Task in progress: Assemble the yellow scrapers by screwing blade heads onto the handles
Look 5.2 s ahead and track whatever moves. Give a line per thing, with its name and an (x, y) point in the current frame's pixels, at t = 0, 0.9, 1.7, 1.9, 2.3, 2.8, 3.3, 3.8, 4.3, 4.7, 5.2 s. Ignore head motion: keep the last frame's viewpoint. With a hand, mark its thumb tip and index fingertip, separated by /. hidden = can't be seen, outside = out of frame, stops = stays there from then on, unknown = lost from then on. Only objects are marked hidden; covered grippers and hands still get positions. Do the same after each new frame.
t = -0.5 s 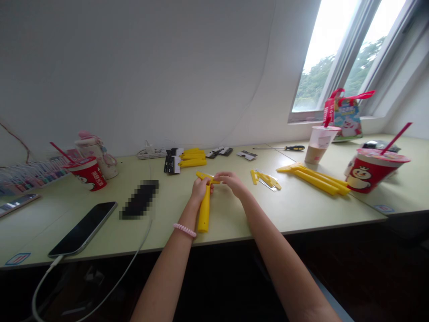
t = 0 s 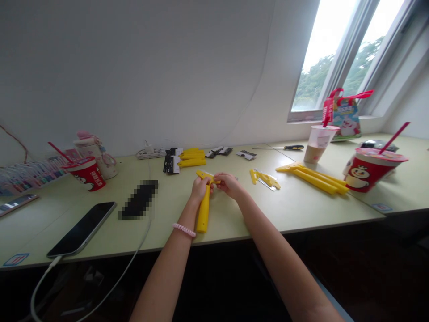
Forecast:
yellow scraper: (204, 202) (207, 197) (207, 182) (201, 187) (195, 181) (197, 187) (196, 188) (196, 188) stops
small screwdriver with clear and red handle: (230, 178) (230, 178) (230, 178) (230, 178) (230, 178) hidden hidden hidden hidden (227, 179) (231, 170)
left hand: (210, 178)/(209, 179) (210, 187)/(212, 173) (206, 193)/(214, 178) (204, 186)/(209, 174) (199, 173)/(193, 163) (204, 181)/(201, 167) (204, 183)/(204, 168) (204, 182)/(204, 168) (204, 181)/(203, 168) (199, 179)/(197, 168) (199, 180)/(196, 168)
right hand: (215, 180)/(215, 177) (217, 178)/(219, 178) (216, 175)/(215, 176) (217, 170)/(213, 174) (210, 185)/(210, 186) (221, 172)/(219, 173) (216, 173)/(216, 174) (216, 174)/(216, 174) (223, 171)/(221, 170) (229, 179)/(227, 179) (232, 167)/(232, 169)

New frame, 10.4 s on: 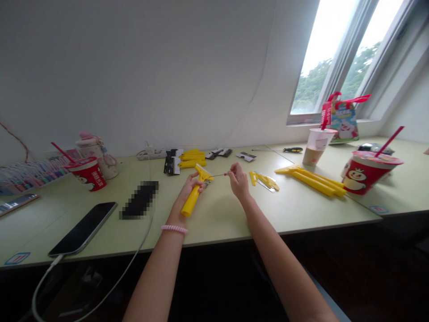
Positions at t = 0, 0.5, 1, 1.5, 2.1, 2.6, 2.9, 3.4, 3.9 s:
small screwdriver with clear and red handle: (226, 174) (226, 176) (227, 170) (218, 175) (215, 177) (214, 177) (217, 178) (221, 179) (223, 177)
left hand: (202, 183)/(199, 173) (203, 183)/(199, 173) (200, 181)/(196, 170) (197, 179)/(192, 168) (196, 179)/(192, 168) (195, 179)/(191, 169) (198, 180)/(194, 168) (200, 181)/(198, 169) (200, 182)/(197, 170)
right hand: (231, 171)/(230, 171) (228, 170)/(228, 173) (232, 167)/(231, 168) (216, 177)/(217, 175) (214, 177)/(213, 175) (213, 178)/(213, 178) (215, 178)/(217, 179) (219, 180)/(220, 180) (221, 180)/(221, 180)

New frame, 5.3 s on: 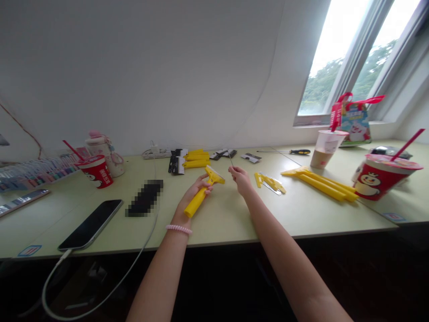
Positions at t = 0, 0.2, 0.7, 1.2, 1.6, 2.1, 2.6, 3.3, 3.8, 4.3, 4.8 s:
small screwdriver with clear and red handle: (233, 166) (225, 168) (223, 170) (224, 173) (228, 170) (230, 170) (231, 169) (228, 171) stops
left hand: (210, 186)/(211, 172) (215, 190)/(218, 176) (216, 190)/(220, 176) (215, 192)/(219, 179) (209, 184)/(208, 172) (204, 181)/(200, 169) (210, 186)/(208, 173) stops
right hand: (228, 168)/(229, 171) (220, 172)/(221, 174) (219, 173)/(220, 175) (217, 175)/(221, 177) (225, 173)/(228, 171) (230, 172)/(231, 171) (237, 164)/(235, 168) (232, 167)/(231, 170) (237, 167)/(232, 167) stops

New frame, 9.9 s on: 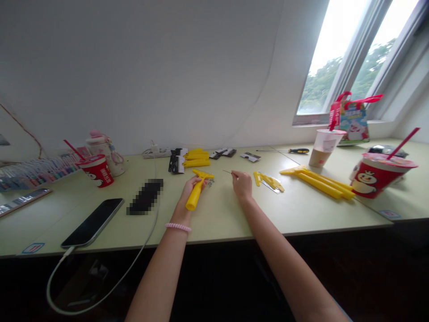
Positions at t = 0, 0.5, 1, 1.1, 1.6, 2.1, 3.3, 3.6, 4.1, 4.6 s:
yellow scraper: (197, 188) (198, 180) (200, 188) (200, 188) (199, 175) (226, 185) (197, 165) (193, 169) stops
black and white packaging card: (250, 157) (250, 157) (248, 155) (250, 153) (225, 176) (215, 170) (178, 163) stops
left hand: (203, 180)/(203, 173) (199, 167)/(204, 164) (201, 168)/(206, 166) (200, 168)/(205, 166) (192, 163)/(196, 159) (215, 166)/(216, 165) (180, 168)/(179, 164) (178, 172)/(178, 169) (184, 170)/(185, 162) (183, 169)/(185, 162)
right hand: (235, 174)/(230, 174) (242, 165)/(241, 163) (252, 159)/(260, 158) (252, 157)/(256, 158) (237, 166)/(231, 170) (225, 164)/(223, 166) (229, 167)/(223, 163) (229, 169)/(224, 169) (225, 161)/(223, 154) (212, 156)/(215, 153)

